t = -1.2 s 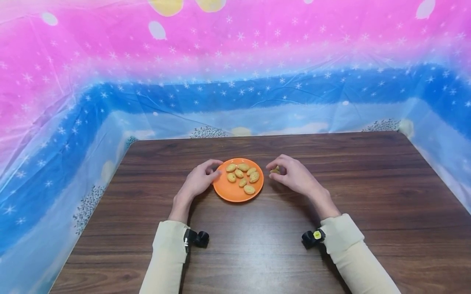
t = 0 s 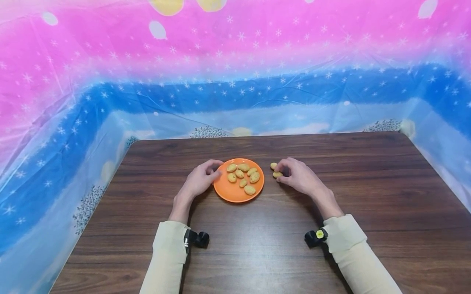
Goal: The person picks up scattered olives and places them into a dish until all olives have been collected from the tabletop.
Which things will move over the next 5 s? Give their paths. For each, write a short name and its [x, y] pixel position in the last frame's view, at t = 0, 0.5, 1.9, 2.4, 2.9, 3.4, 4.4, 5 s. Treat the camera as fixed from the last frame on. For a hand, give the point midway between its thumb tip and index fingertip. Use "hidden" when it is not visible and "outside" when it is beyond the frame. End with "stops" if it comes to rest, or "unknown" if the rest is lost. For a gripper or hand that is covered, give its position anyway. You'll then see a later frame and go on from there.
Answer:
yellow-green olive: [277, 175] [276, 173] [247, 178] [233, 180] [225, 184] stops
right hand: [270, 174] [268, 172] [241, 178] [227, 181] [220, 184] [220, 184] [244, 171] [258, 167]

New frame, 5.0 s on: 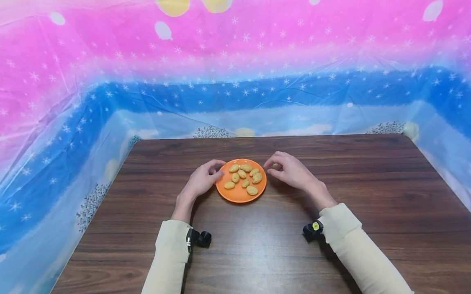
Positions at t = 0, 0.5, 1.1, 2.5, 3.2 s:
yellow-green olive: [277, 167] [277, 167] [275, 168] [239, 186] [236, 191]
right hand: [261, 168] [268, 166] [267, 167] [232, 185] [229, 189]

